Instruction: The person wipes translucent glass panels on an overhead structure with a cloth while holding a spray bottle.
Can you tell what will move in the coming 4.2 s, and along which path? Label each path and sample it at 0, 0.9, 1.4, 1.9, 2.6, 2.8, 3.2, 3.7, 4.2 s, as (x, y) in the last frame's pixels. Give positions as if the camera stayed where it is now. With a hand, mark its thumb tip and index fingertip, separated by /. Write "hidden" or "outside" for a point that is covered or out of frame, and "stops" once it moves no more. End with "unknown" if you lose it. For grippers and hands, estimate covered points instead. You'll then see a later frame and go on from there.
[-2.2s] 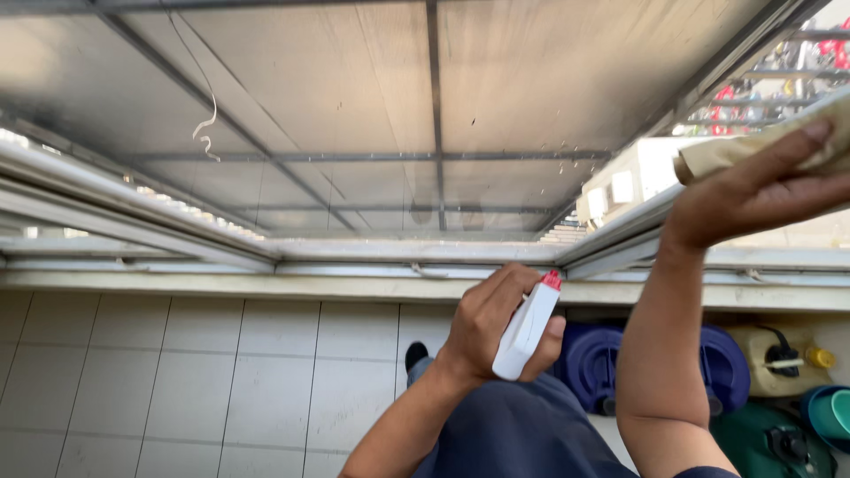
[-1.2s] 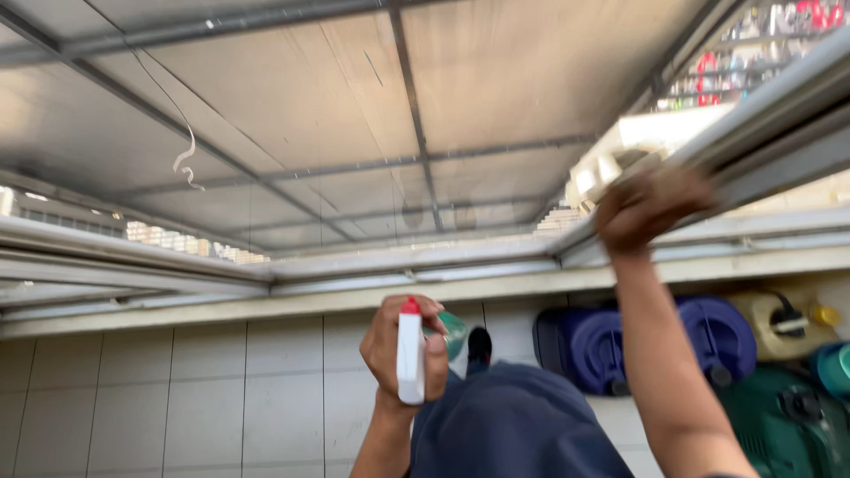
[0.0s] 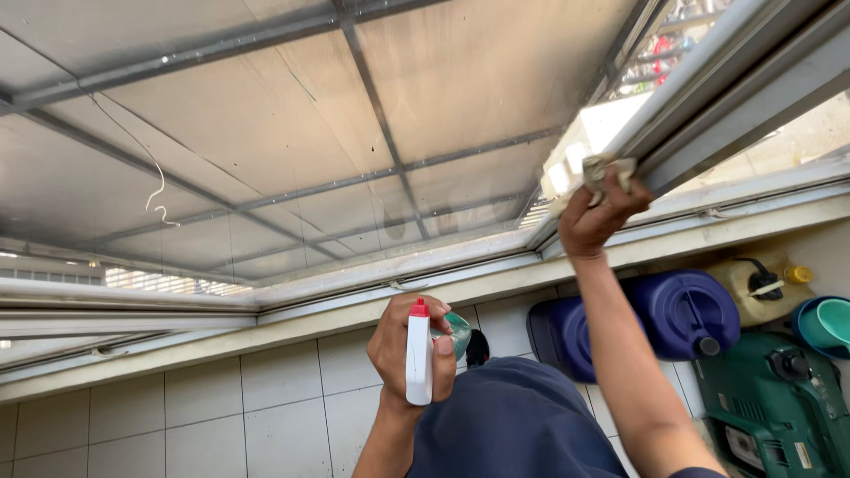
white spray bottle with red nozzle: (422, 351) (427, 338) (424, 347) (454, 343) (503, 336) (506, 325) (513, 324) (483, 329) (429, 353)
beige cleaning cloth: (608, 175) (665, 45) (710, 62) (671, 70) (647, 109) (528, 180) (739, 62) (561, 168) (545, 157)
left hand: (447, 325)/(437, 303) (451, 314)/(443, 295) (447, 323)/(436, 305) (480, 323)/(464, 304) (515, 308)/(498, 290) (524, 305)/(510, 287) (532, 298)/(517, 281) (502, 305)/(487, 288) (448, 326)/(435, 311)
right hand: (603, 176)/(623, 160) (615, 86)/(667, 59) (665, 90)/(714, 67) (624, 97)/(638, 76) (626, 131)/(665, 112) (529, 187)/(524, 188) (727, 81)/(785, 66) (555, 176)/(588, 162) (530, 171)/(535, 160)

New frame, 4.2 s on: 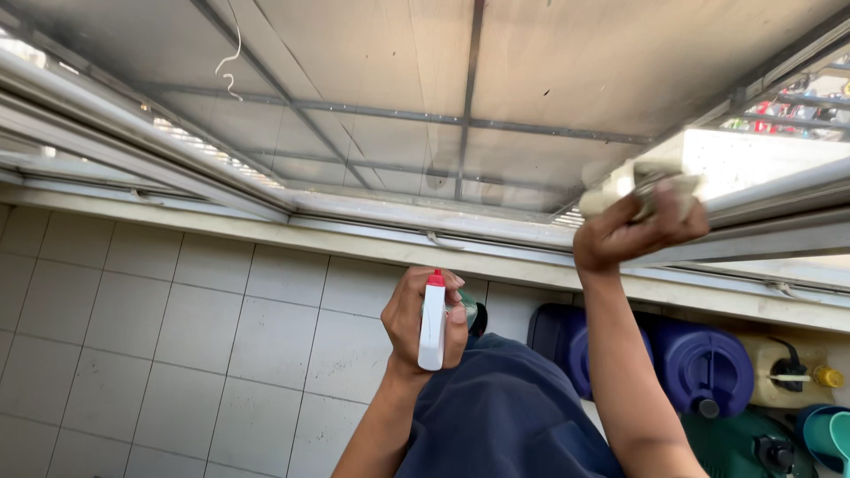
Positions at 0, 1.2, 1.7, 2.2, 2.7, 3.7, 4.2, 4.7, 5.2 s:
white spray bottle with red nozzle: (434, 320) (481, 343) (357, 344) (265, 320) (212, 322) (180, 334) (269, 309) (318, 325) (412, 340)
beige cleaning cloth: (644, 190) (636, 179) (499, 197) (357, 186) (283, 164) (330, 212) (391, 251) (446, 283) (526, 311)
left hand: (464, 305)/(458, 285) (506, 323)/(491, 303) (381, 315)/(370, 298) (287, 302)/(273, 282) (233, 304)/(222, 288) (200, 311)/(193, 296) (292, 294)/(288, 279) (346, 313)/(343, 301) (436, 340)/(428, 319)
right hand: (620, 197)/(633, 188) (620, 189)/(613, 182) (499, 196)/(475, 190) (366, 195)/(337, 191) (299, 181)/(266, 175) (334, 227)/(320, 219) (412, 234)/(385, 206) (457, 273)/(450, 261) (555, 353)/(539, 307)

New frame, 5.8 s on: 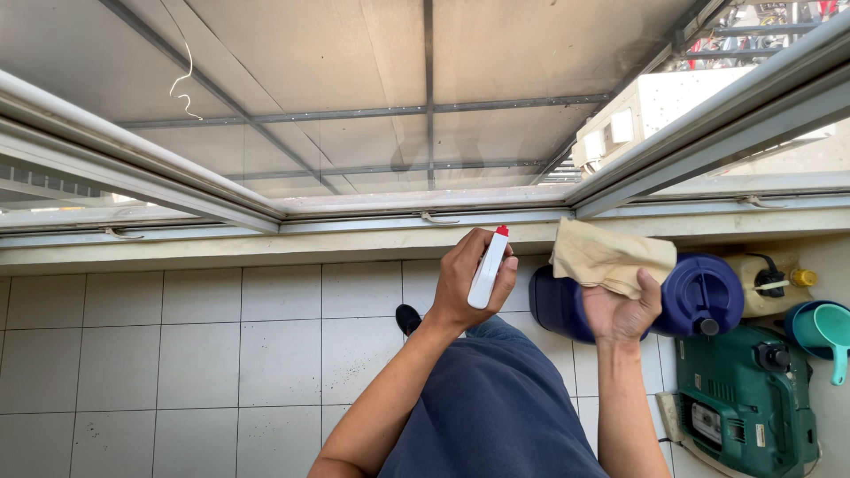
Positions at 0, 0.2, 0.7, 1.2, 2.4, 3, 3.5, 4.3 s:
white spray bottle with red nozzle: (487, 268) (539, 270) (568, 260) (512, 267) (486, 235) (465, 242) (521, 228) (537, 219)
beige cleaning cloth: (611, 256) (659, 255) (697, 219) (577, 134) (582, 139) (598, 145) (663, 116) (706, 90)
left hand: (514, 260)/(505, 253) (564, 260)/(554, 251) (599, 250)/(590, 237) (534, 246)/(522, 237) (509, 215)/(497, 206) (489, 221)/(476, 212) (546, 209)/(532, 198) (556, 198)/(543, 188)
right hand: (638, 270)/(632, 233) (677, 276)/(673, 231) (738, 229)/(719, 185) (577, 144)/(609, 129) (575, 137)/(596, 123) (590, 132)/(612, 122) (658, 118)/(685, 99) (673, 103)/(712, 85)

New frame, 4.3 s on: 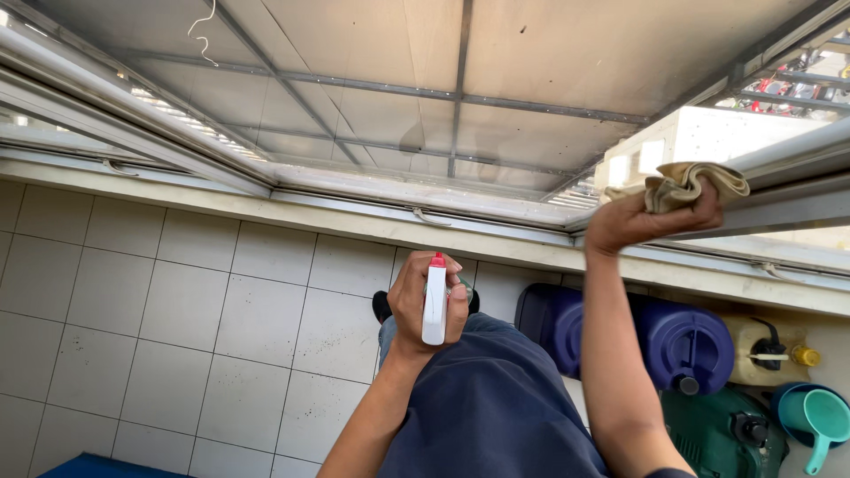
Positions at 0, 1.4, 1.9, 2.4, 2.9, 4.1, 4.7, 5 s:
white spray bottle with red nozzle: (436, 299) (258, 239) (190, 225) (170, 223) (135, 222) (48, 273) (57, 280) (33, 278)
beige cleaning cloth: (684, 185) (365, 148) (336, 129) (346, 122) (296, 119) (147, 113) (166, 142) (205, 179)
left hand: (461, 281)/(452, 265) (281, 226)/(274, 211) (213, 208)/(207, 194) (193, 206)/(184, 192) (157, 204)/(149, 192) (62, 247)/(55, 238) (73, 260)/(65, 251) (49, 258)/(46, 249)
right hand: (650, 188)/(688, 183) (374, 165)/(364, 161) (335, 141)/(337, 136) (334, 134)/(333, 120) (287, 121)/(287, 105) (146, 154)/(118, 142) (171, 167)/(143, 153) (198, 196)/(172, 181)

